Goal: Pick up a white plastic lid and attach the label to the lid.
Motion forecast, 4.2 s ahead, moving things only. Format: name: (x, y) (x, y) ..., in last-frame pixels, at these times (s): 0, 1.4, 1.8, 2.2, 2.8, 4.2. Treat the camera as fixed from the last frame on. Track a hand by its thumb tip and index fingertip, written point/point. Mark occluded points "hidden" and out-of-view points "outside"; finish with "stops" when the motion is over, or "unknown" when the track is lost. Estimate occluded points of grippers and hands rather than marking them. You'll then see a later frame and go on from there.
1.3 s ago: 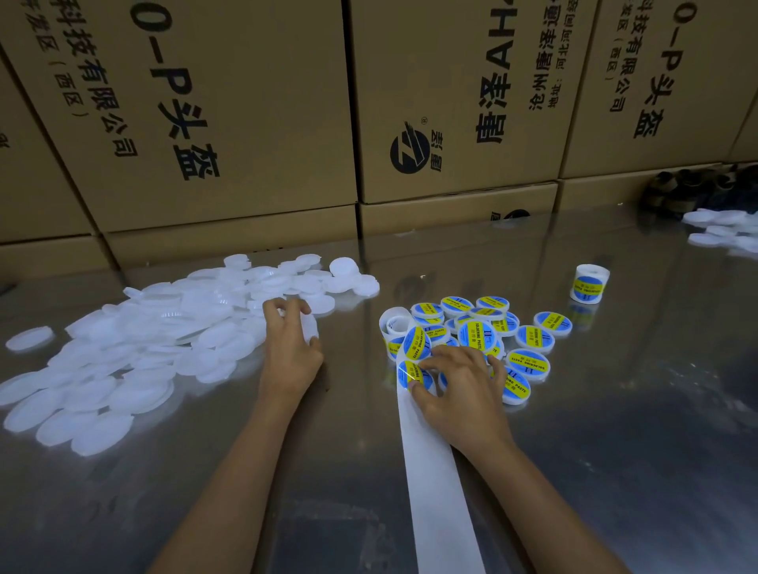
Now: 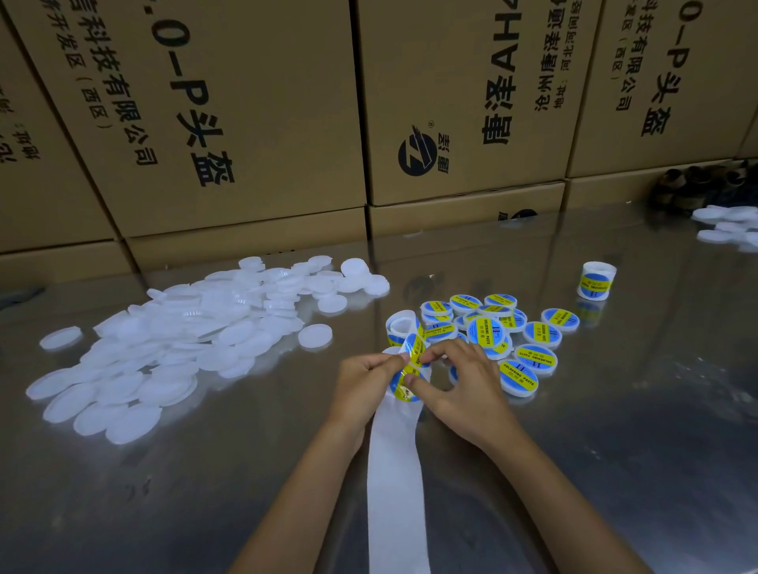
white plastic lid: (392, 353) (399, 354) (382, 334) (428, 338) (432, 343) (436, 345)
round blue and yellow label: (407, 381) (432, 371) (434, 355) (438, 343) stops
left hand: (404, 359)/(413, 365) (416, 363)/(420, 369) (372, 349)/(378, 312) (410, 346)/(425, 317) (422, 354)/(428, 318) (438, 355)/(431, 325)
right hand: (407, 377)/(422, 361) (438, 373)/(447, 363) (428, 357)/(444, 343) (433, 343)/(454, 331) (430, 347)/(451, 337) (452, 326)/(450, 343)

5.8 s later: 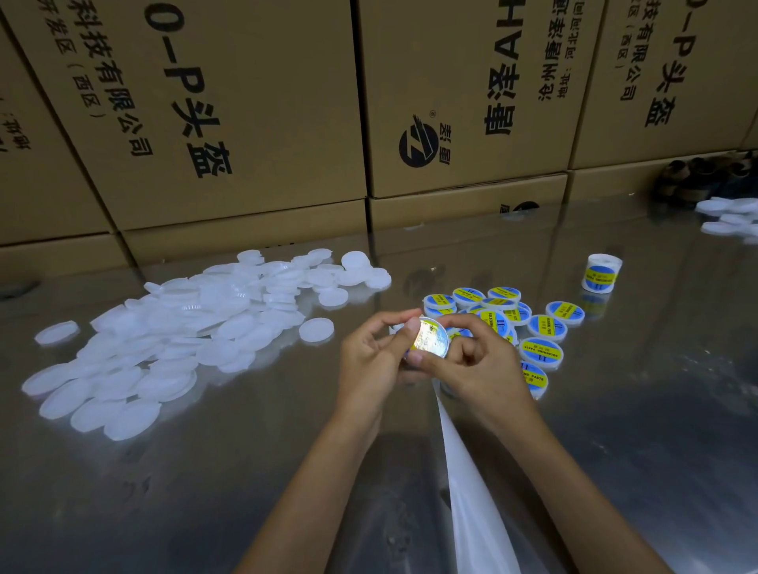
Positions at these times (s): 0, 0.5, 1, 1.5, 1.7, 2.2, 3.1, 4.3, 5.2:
white plastic lid: (429, 338) (439, 345) (428, 338) (431, 347) (438, 349) (418, 342) (421, 337) hidden (504, 363)
white plastic lid: (316, 330) (316, 330) (316, 330) (316, 330) (316, 330) (316, 330) (316, 330) (321, 330) (377, 358)
round blue and yellow label: (429, 338) (439, 345) (428, 338) (431, 347) (438, 349) (418, 342) (421, 337) hidden (504, 362)
left hand: (419, 323)/(423, 314) (437, 363)/(443, 319) (420, 330)/(425, 315) (421, 338)/(438, 319) (428, 358)/(447, 320) (414, 332)/(419, 316) (426, 333)/(422, 309) (334, 347)/(328, 332) (362, 341)/(376, 345)
right hand: (412, 350)/(434, 326) (454, 323)/(459, 344) (412, 350)/(436, 332) (421, 344)/(434, 337) (439, 331)/(435, 338) (412, 352)/(424, 345) (427, 336)/(441, 372) (462, 345)/(467, 359) (416, 360)/(428, 334)

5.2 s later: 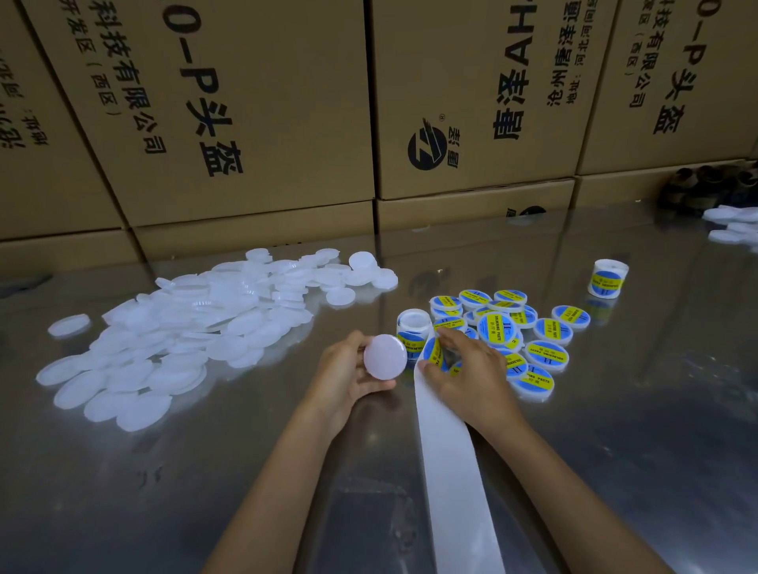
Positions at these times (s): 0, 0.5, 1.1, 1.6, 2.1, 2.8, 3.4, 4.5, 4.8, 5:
white plastic lid: (385, 356) (406, 356) hidden hidden hidden (362, 341) (354, 336) (367, 328) (370, 340) (356, 338)
label roll with backing strip: (413, 333) (410, 334) (405, 336) (395, 332) (364, 324) hidden hidden hidden (351, 323) (351, 323)
round blue and yellow label: (432, 353) (435, 367) (421, 369) (408, 377) (436, 372) (417, 339) (361, 335) (371, 327) (374, 340) (360, 337)
left hand: (369, 340)/(383, 344) (433, 347)/(435, 358) (419, 348)/(413, 371) (405, 352)/(393, 369) (363, 342)/(369, 344) (357, 338)/(366, 316) (339, 330)/(359, 306) (360, 328)/(370, 300) (374, 350)/(370, 308) (361, 334)/(352, 318)
right hand: (422, 359)/(435, 334) (417, 369)/(431, 345) (421, 366)/(432, 360) (423, 377)/(422, 371) (429, 371)/(441, 372) (409, 345)/(427, 331) (354, 339)/(366, 324) (375, 312)/(381, 331) (396, 313)/(391, 335) (370, 325)/(362, 322)

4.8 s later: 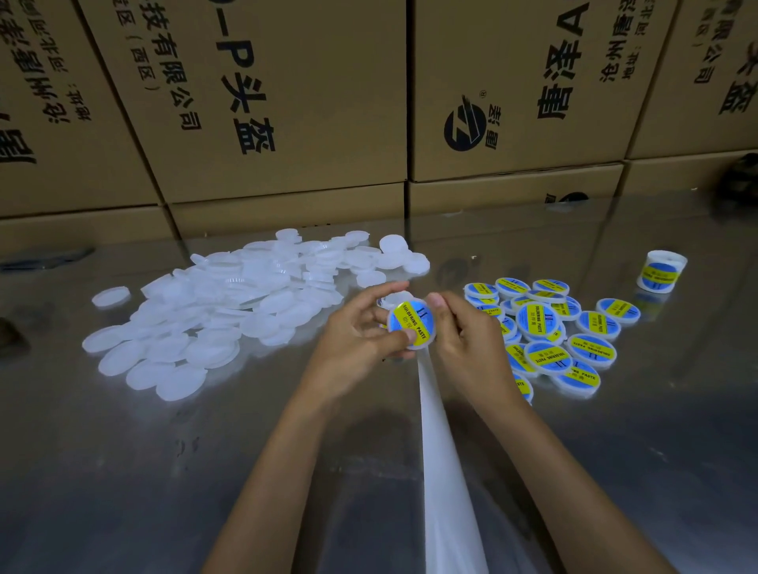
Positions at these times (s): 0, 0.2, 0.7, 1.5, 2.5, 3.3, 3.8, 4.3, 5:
white plastic lid: (411, 324) (397, 320) (409, 317) (398, 328) (401, 324) (406, 322) (497, 312) (493, 320) (488, 332)
round blue and yellow label: (411, 324) (397, 320) (409, 317) (398, 328) (401, 324) (406, 322) (497, 311) (493, 319) (488, 331)
left hand: (411, 335)/(408, 292) (398, 318)/(389, 301) (402, 318)/(399, 297) (394, 316)/(391, 310) (398, 318)/(390, 308) (397, 318)/(394, 305) (352, 320)/(361, 309) (344, 325)/(352, 311) (369, 291)/(371, 296)
right hand: (435, 297)/(428, 320) (408, 309)/(400, 305) (413, 309)/(416, 302) (393, 327)/(398, 304) (395, 339)/(397, 300) (402, 328)/(404, 298) (501, 314)/(511, 282) (480, 322)/(484, 301) (438, 325)/(429, 325)

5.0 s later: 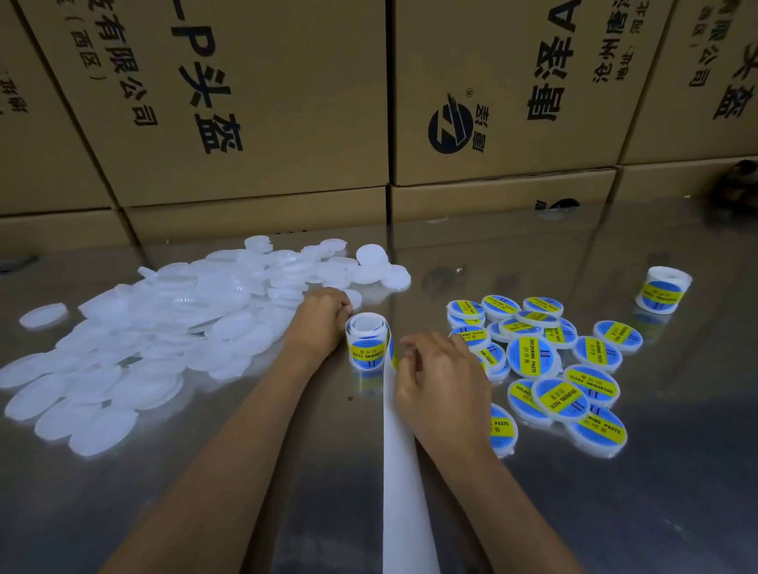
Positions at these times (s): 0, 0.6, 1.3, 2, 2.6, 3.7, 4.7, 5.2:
white plastic lid: (349, 298) (308, 330) (325, 365) (334, 365) (331, 364) (375, 352) (378, 344) (405, 370)
label roll with backing strip: (367, 341) (367, 341) (363, 354) (357, 352) (358, 349) hidden hidden hidden
round blue and yellow label: (392, 350) (387, 352) (383, 380) (374, 393) (396, 364) (392, 348) (383, 337) (409, 362)
left hand: (341, 310)/(343, 315) (286, 331)/(303, 309) (352, 370)/(356, 366) (368, 362)/(359, 369) (352, 364)/(351, 375) (368, 354)/(379, 316) (366, 343)/(368, 309) (394, 373)/(387, 345)
right hand: (415, 357)/(405, 357) (396, 364)/(403, 313) (372, 380)/(384, 368) (376, 398)/(379, 390) (398, 366)/(406, 364) (392, 342)/(409, 337) (384, 332)/(413, 331) (432, 325)/(428, 383)

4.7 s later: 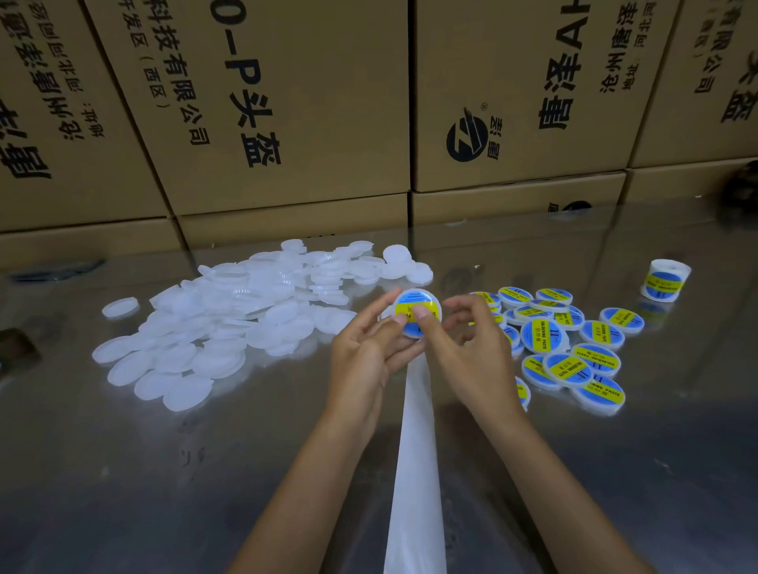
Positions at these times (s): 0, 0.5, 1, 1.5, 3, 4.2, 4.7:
white plastic lid: (417, 312) (439, 332) (405, 329) (418, 339) (404, 330) (405, 333) (415, 334)
round blue and yellow label: (417, 312) (439, 332) (405, 329) (418, 339) (404, 330) (405, 333) (415, 334)
left hand: (404, 316)/(405, 290) (426, 341)/(420, 319) (398, 320)/(396, 304) (426, 349)/(420, 311) (392, 312)/(402, 303) (398, 317)/(402, 304) (416, 356)/(414, 307)
right hand: (419, 306)/(441, 308) (457, 303)/(455, 349) (391, 339)/(394, 313) (434, 309)/(448, 360) (396, 337)/(400, 301) (407, 327)/(404, 303) (432, 318)/(411, 314)

